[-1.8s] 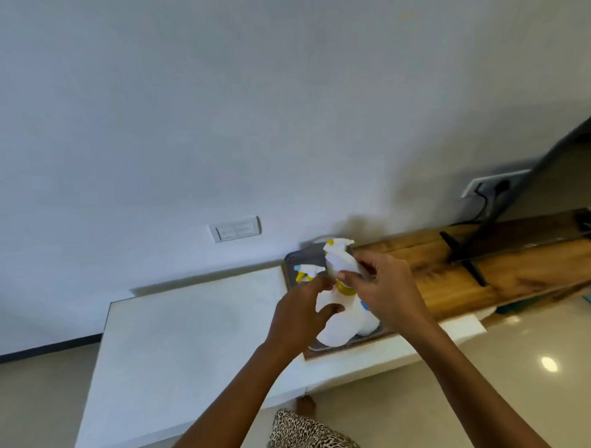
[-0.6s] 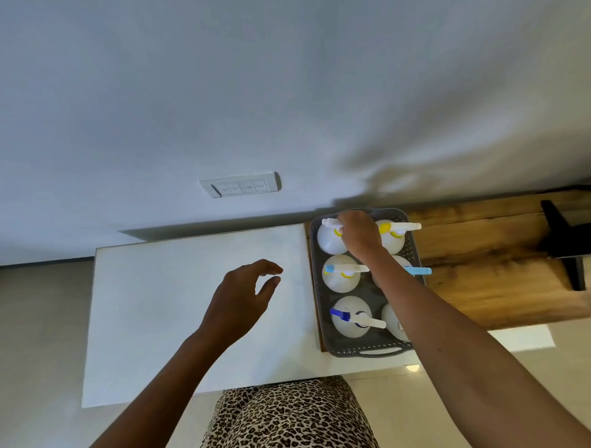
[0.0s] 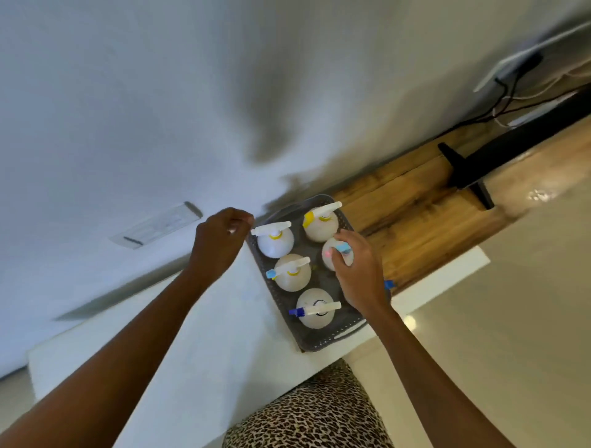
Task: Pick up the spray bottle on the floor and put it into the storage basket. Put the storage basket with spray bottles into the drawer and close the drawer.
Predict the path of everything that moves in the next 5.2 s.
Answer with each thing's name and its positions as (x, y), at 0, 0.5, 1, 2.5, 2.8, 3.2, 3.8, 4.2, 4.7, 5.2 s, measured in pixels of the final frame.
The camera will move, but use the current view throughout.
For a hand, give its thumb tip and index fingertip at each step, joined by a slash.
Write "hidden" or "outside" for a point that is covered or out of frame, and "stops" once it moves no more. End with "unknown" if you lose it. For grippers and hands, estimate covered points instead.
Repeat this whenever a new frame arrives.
gray perforated storage basket: (314, 271) (314, 271) (314, 267) (196, 426) (197, 413) (192, 367) (188, 361) (188, 346) stops
left hand: (249, 217)/(253, 219) (302, 191)/(291, 202) (286, 208)/(292, 213) outside outside (95, 436)/(99, 434) outside/(94, 437) outside outside (195, 436)/(223, 413)
right hand: (333, 247)/(336, 232) (376, 315)/(390, 319) (354, 316)/(356, 319) (258, 409)/(259, 395) (245, 384)/(248, 371) (230, 338)/(232, 328) (229, 344)/(237, 332) (257, 407)/(261, 403) (278, 429)/(263, 437) (274, 380)/(258, 387)

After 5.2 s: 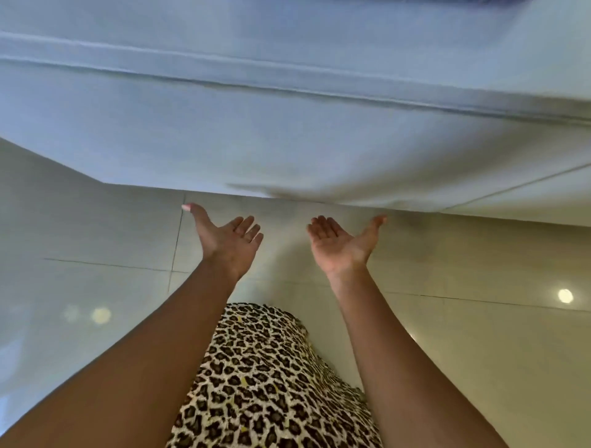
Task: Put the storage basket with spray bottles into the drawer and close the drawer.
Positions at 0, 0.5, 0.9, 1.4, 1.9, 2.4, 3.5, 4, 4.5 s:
white drawer: (286, 143) (283, 143) (278, 177) (268, 195) (256, 178) (250, 220) (233, 398) (238, 385) (238, 385)
left hand: (192, 200)/(246, 219) (181, 168)/(245, 186) (175, 202)/(245, 220) (206, 253)/(247, 254) (230, 254)/(175, 110) (211, 382)/(168, 193) outside unknown
right hand: (379, 209)/(324, 219) (384, 191)/(325, 180) (382, 223)/(321, 209) (321, 280)/(289, 282) (277, 255)/(352, 128) (260, 328)/(346, 208) outside unknown

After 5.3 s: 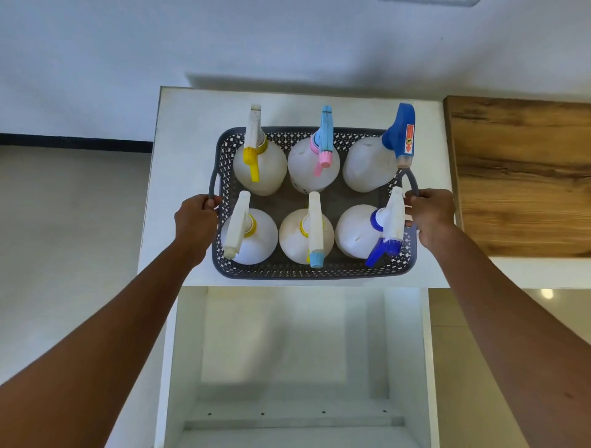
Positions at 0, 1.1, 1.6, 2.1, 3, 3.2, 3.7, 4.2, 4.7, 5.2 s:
gray perforated storage basket: (314, 203) (303, 374) (296, 346) (297, 342) (298, 351) (298, 351) (298, 351) (298, 351) (298, 351) hidden
white drawer: (297, 379) (297, 379) (297, 379) (297, 379) (297, 379) (297, 379) (298, 386) (300, 358) (302, 323) (298, 293)
left hand: (205, 202)/(217, 200) (196, 401)/(211, 393) (220, 357)/(229, 353) (224, 351)/(231, 346) (226, 400)/(237, 397) outside/(238, 435) outside outside/(251, 430) (272, 400)/(255, 346) (268, 336)/(254, 294)
right hand: (409, 199)/(403, 199) (398, 397)/(389, 400) (368, 354)/(361, 353) (365, 348)/(359, 346) (374, 384)/(367, 381) (358, 440)/(355, 428) outside outside/(332, 431) (312, 388)/(330, 348) (318, 331)/(328, 294)

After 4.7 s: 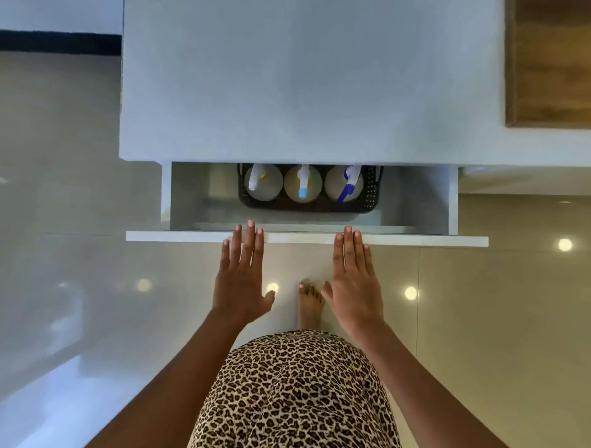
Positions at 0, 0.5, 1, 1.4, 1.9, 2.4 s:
white drawer: (309, 217) (306, 184) (304, 177) (305, 180) (306, 174) (301, 175)
left hand: (277, 288)/(256, 230) (271, 226)/(255, 170) (257, 208)/(251, 157) (241, 180)/(238, 127) (238, 162)/(238, 132) (252, 179)/(238, 126)
right hand: (320, 275)/(341, 231) (328, 221)/(340, 174) (332, 202)/(347, 155) (347, 185)/(352, 120) (351, 167)/(352, 123) (348, 174)/(353, 120)

